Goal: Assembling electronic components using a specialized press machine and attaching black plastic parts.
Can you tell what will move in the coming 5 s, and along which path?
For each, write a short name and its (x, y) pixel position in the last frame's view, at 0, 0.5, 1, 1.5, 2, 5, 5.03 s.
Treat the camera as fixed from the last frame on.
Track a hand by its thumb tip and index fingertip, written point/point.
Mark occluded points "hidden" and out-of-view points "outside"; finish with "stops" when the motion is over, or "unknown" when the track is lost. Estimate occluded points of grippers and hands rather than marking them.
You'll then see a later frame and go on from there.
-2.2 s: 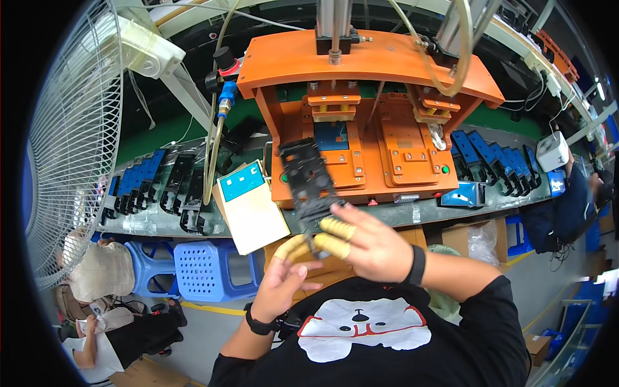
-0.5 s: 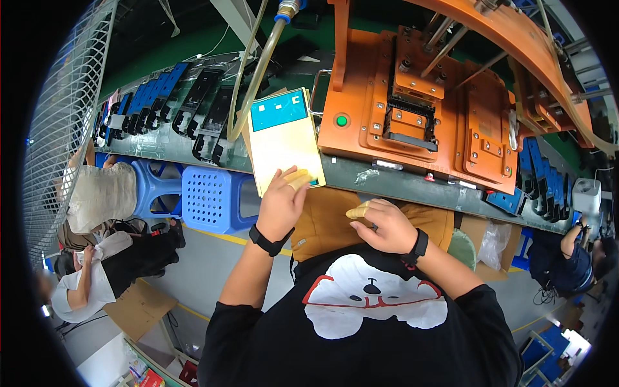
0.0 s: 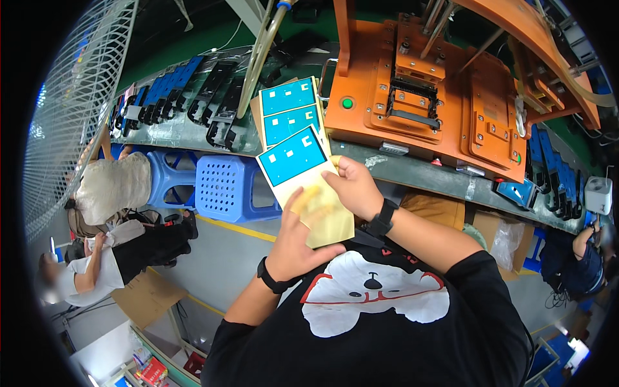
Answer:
black plastic frame: (414, 95) (414, 95) (414, 95) (450, 83) (479, 230) hidden hidden
yellow backing sheet: (308, 189) (399, 205) (455, 257) hidden hidden hidden hidden
blue adhesive film: (292, 156) (326, 183) (363, 179) (378, 146) (394, 63) (408, 64) (408, 64)
left hand: (329, 231)/(325, 212) (280, 186)/(290, 173) (333, 177)/(338, 164) (349, 118)/(353, 102) (380, 26)/(389, 13) (235, 24)/(228, 24) (235, 25)/(227, 26)
right hand: (320, 173)/(313, 167) (428, 200)/(424, 195) (488, 239)/(489, 235) (458, 132)/(461, 117) (523, 264)/(520, 251) (514, 223)/(512, 218) (512, 221)/(510, 216)

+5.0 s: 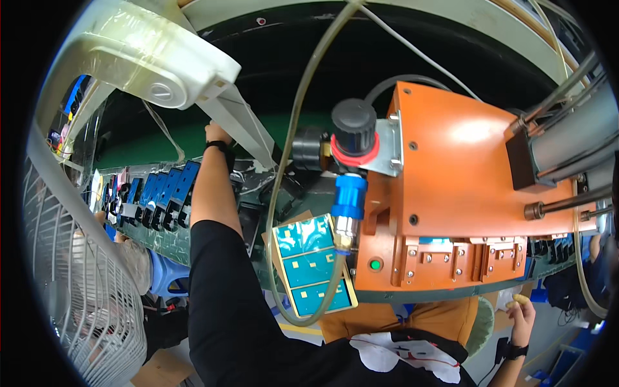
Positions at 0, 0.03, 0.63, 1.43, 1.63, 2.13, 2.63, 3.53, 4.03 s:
black plastic frame: hidden hidden (234, 298) (399, 322) (433, 271) (436, 225) (438, 241) stops
left hand: (231, 117)/(223, 115) (231, 118)/(222, 117) (248, 347)/(269, 315) (363, 338)/(372, 317) (358, 334)/(365, 314) (370, 324)/(376, 309) (350, 286)/(348, 264) (350, 299)/(334, 279) (346, 301)/(338, 289)
right hand: (517, 303)/(514, 299) (514, 305)/(512, 300) (359, 371)/(346, 352) (438, 349)/(422, 348) (461, 321)/(449, 315) (428, 284)/(435, 252) (393, 351)/(391, 346) (368, 305)/(362, 290) (364, 312)/(356, 296)

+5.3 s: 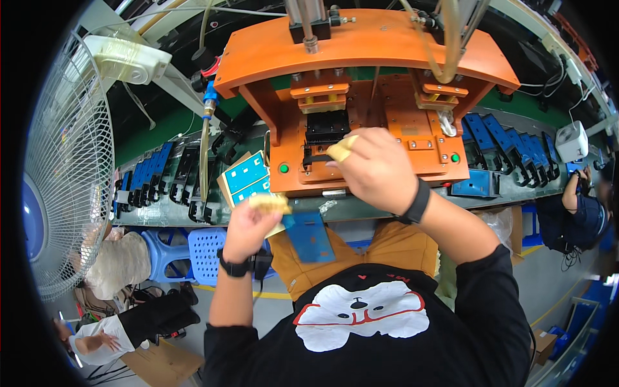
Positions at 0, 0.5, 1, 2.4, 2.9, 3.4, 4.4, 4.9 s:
black plastic frame: (327, 131) (481, 212) (513, 165) hidden hidden hidden hidden hidden
black plastic frame: hidden hidden hidden hidden hidden hidden (266, 278) (315, 221)
blue adhesive film: hidden (469, 203) (514, 152) hidden hidden hidden hidden hidden
blue adhesive film: (309, 237) (323, 122) (318, 125) stops
left hand: (280, 216)/(282, 202) (302, 99)/(302, 82) (236, 97)/(241, 94) (285, 174)/(275, 155) (173, 209)/(181, 204) (175, 119)/(173, 109) (269, 321)/(275, 304) (308, 270)/(312, 250)
right hand: (344, 166)/(341, 157) (535, 240)/(528, 225) (541, 214)/(538, 203) outside (573, 71)/(560, 67) (514, 223)/(508, 222) (312, 326)/(282, 306) (345, 280)/(331, 265)

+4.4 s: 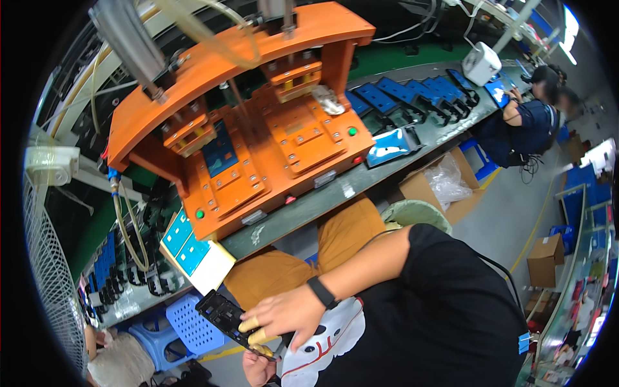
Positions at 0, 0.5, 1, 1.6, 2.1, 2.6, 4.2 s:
black plastic frame: (232, 321) (227, 248) (204, 163) (213, 173) (213, 173) (213, 173) (401, 121)
blue adhesive film: (220, 152) (220, 152) hidden hidden hidden hidden (390, 116)
blue adhesive film: (192, 253) (192, 253) (192, 253) (192, 253) (192, 254) (191, 262) (212, 156)
left hand: (262, 360)/(260, 343) (265, 298)/(262, 278) (266, 289)/(261, 275) (218, 264)/(206, 255) (219, 249)/(200, 242) (179, 267)/(177, 267) (169, 151)/(177, 140)
right hand: (295, 348)/(256, 340) (289, 292)/(265, 282) (243, 204)/(224, 179) (211, 263)/(209, 239) (253, 284)/(245, 270) (248, 286)/(227, 265) (449, 161)/(440, 154)

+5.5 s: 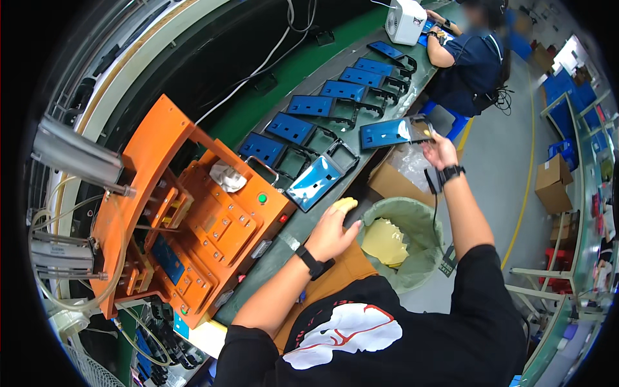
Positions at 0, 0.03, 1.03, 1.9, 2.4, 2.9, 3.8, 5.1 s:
black plastic frame: (395, 133) (389, 130) (369, 127) (357, 131) stops
black plastic frame: hidden hidden hidden hidden hidden hidden (202, 348) (171, 274)
blue adhesive film: (385, 134) (380, 131) (363, 132) (353, 136) stops
left hand: (354, 228)/(350, 207) (356, 222)/(351, 202) (351, 211)/(345, 191) (257, 320)/(253, 311) (168, 288)/(157, 284) (143, 235)/(144, 236) (234, 374)/(225, 368) (235, 330)/(216, 323)
right hand: (432, 135)/(425, 136) (428, 127)/(422, 129) (400, 102)/(401, 108) (275, 214)/(280, 212) (272, 324)/(271, 320) (277, 321)/(277, 313) (247, 359)/(221, 363) (199, 292)/(186, 284)

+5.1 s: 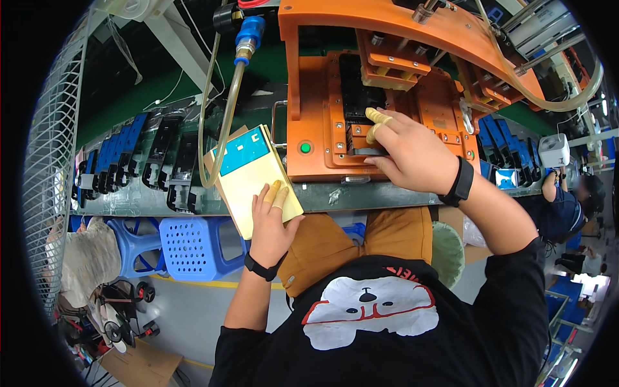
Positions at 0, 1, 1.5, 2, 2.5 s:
black plastic frame: (363, 106) (366, 119) stops
yellow backing sheet: (253, 182) (237, 183) (299, 235) (353, 217) (452, 248)
blue adhesive film: (241, 151) (234, 151) (283, 201) (376, 208) (380, 221)
left hand: (297, 216)/(287, 191) (236, 213)/(235, 209) (333, 281)/(330, 265) (354, 239)/(355, 223) (329, 225)/(332, 213)
right hand: (377, 154)/(376, 134) (293, 214)/(304, 182) (303, 219)/(294, 220) (358, 246)/(367, 240) (455, 249)/(452, 247)

